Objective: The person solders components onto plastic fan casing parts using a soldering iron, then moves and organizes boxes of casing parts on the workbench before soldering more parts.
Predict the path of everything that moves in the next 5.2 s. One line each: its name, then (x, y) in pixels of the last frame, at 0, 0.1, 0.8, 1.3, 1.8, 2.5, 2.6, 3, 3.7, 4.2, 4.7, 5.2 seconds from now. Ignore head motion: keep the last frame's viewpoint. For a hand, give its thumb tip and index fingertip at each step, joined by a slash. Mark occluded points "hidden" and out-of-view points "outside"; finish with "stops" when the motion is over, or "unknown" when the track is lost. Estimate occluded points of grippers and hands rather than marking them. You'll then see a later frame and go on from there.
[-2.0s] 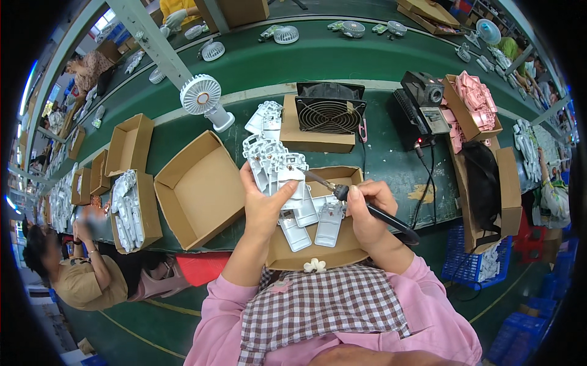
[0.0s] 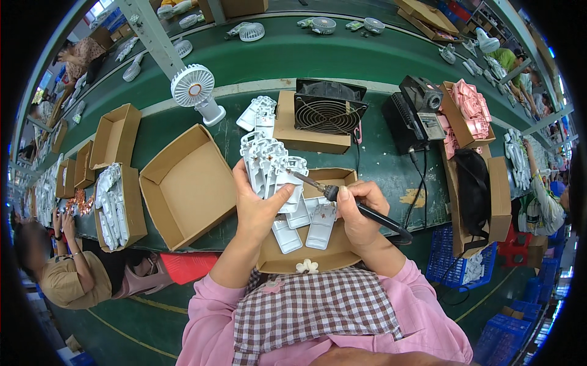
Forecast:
left hand: (291, 186)/(257, 157) (291, 185)/(258, 158) (283, 184)/(262, 160) (281, 183)/(262, 161) (281, 184)/(262, 160) (285, 186)/(264, 162) (285, 186)/(264, 162) (283, 187)/(267, 161) (280, 179)/(264, 164) (279, 180)/(265, 164) (281, 181)/(267, 165) (284, 183)/(269, 167)

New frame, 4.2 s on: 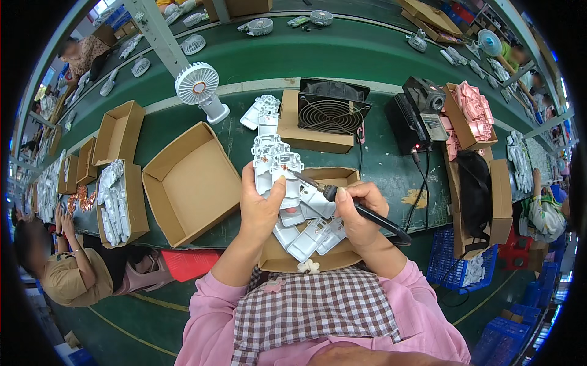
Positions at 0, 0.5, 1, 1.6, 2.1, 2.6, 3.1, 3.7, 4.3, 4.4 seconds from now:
soldering iron: (345, 201) (347, 202) (346, 202) (360, 205) (362, 207) (350, 204) stops
left hand: (281, 178)/(268, 162) (283, 179)/(270, 163) (286, 181)/(272, 165) (278, 176)/(280, 164) (289, 183)/(287, 166) (284, 180)/(277, 164) stops
right hand: (336, 194)/(344, 196) (338, 195)/(346, 196) (337, 195)/(344, 195) (354, 200)/(360, 199) (359, 207)/(366, 200) (345, 196)/(351, 201) (342, 193)/(348, 201) stops

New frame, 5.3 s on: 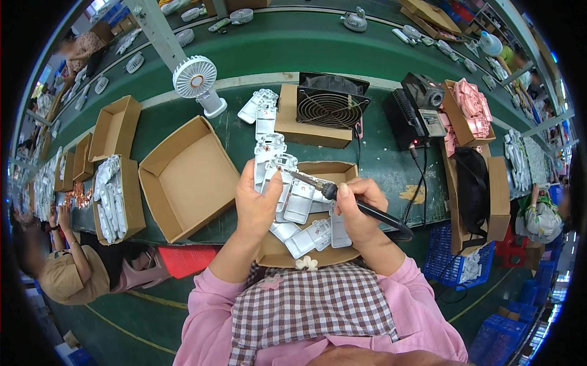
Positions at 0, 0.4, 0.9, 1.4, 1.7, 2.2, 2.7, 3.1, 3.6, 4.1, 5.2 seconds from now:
soldering iron: (346, 199) (343, 198) (346, 197) (344, 197) (343, 196) (354, 198) (343, 196) (341, 196) (342, 195) (343, 196) (443, 206)
bunch of white fan casings: (273, 167) (274, 167) (276, 167) (279, 167) (279, 167) (277, 173) (279, 177) (280, 177) (281, 179) (284, 180) hidden
shallow cardboard box: (309, 216) (309, 216) (309, 216) (309, 216) (309, 216) (309, 216) (309, 216) (309, 216) (309, 216) (309, 216) (288, 173)
left hand: (279, 174)/(275, 162) (280, 175)/(278, 162) (282, 177)/(279, 165) (284, 179)/(281, 164) (283, 179)/(280, 164) (279, 169)/(285, 168) (279, 171)/(286, 169) (280, 171)/(287, 171) (283, 174)/(288, 174) (286, 176)/(291, 176) (204, 202)/(207, 190)
right hand: (339, 190)/(344, 195) (338, 188)/(343, 196) (341, 187)/(346, 194) (339, 187)/(344, 195) (339, 186)/(344, 193) (351, 190)/(354, 193) (337, 189)/(342, 194) (334, 188)/(340, 192) (336, 188)/(341, 191) (336, 189)/(342, 192) (451, 202)/(446, 204)

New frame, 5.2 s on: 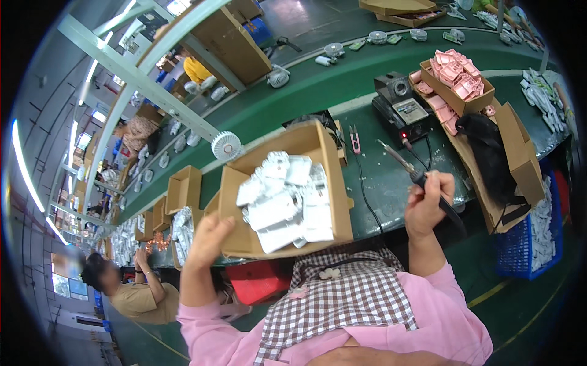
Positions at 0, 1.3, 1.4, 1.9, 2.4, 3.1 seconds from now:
soldering iron: (423, 182) (374, 205) (361, 210) (345, 217) (335, 224) (352, 212)
shallow cardboard box: (284, 194) (272, 102) stops
shallow cardboard box: (211, 209) (211, 209) (226, 210) (270, 239) (324, 226) (324, 226)
cardboard box of white casings: (185, 236) (185, 236) (185, 236) (185, 236) (185, 236) (207, 234)
left hand: (232, 218)/(237, 214) (257, 227)/(252, 212) (260, 242)/(258, 223) (256, 277)/(263, 273) (170, 248)/(165, 252) (196, 258)/(197, 260)
right hand: (429, 175)/(427, 179) (375, 204)/(381, 199) (357, 211)/(366, 203) (342, 217)/(348, 210) (332, 226)/(338, 220) (350, 211)/(357, 208)

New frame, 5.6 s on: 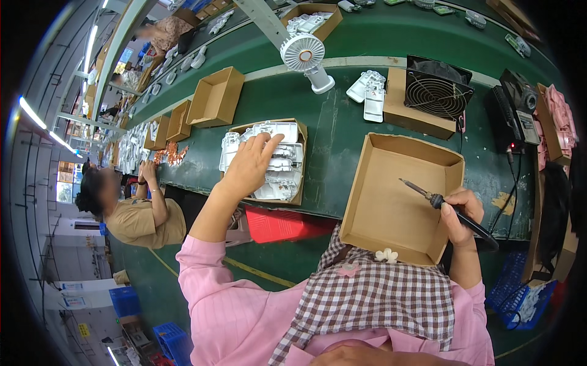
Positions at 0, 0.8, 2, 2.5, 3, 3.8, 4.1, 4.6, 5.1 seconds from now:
soldering iron: hidden (445, 205) (446, 206) (448, 200) (454, 191) (457, 191) (452, 185) (449, 185) (448, 183)
bunch of white fan casings: hidden (226, 151) (199, 160) (217, 162) (218, 168) (388, 141) stops
left hand: (260, 162)/(276, 142) (229, 152)/(228, 143) (208, 162)/(203, 154) (223, 160)/(213, 154) (223, 169)/(210, 154) (401, 158)/(374, 124) stops

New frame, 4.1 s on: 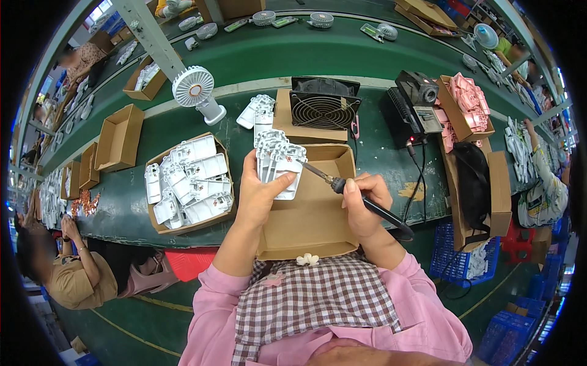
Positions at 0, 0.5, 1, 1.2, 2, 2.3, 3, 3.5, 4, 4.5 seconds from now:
soldering iron: (349, 192) (347, 193) (345, 192) (349, 192) (346, 190) (363, 196) (356, 196) (354, 196) (343, 196) (341, 195)
right hand: (347, 183)/(354, 188) (341, 184)/(350, 189) (339, 184)/(349, 188) (343, 184)/(351, 189) (344, 181)/(351, 189) (368, 191)/(369, 191) (361, 194)/(364, 191) (355, 189)/(359, 194) (338, 189)/(346, 193) (334, 187)/(343, 191)

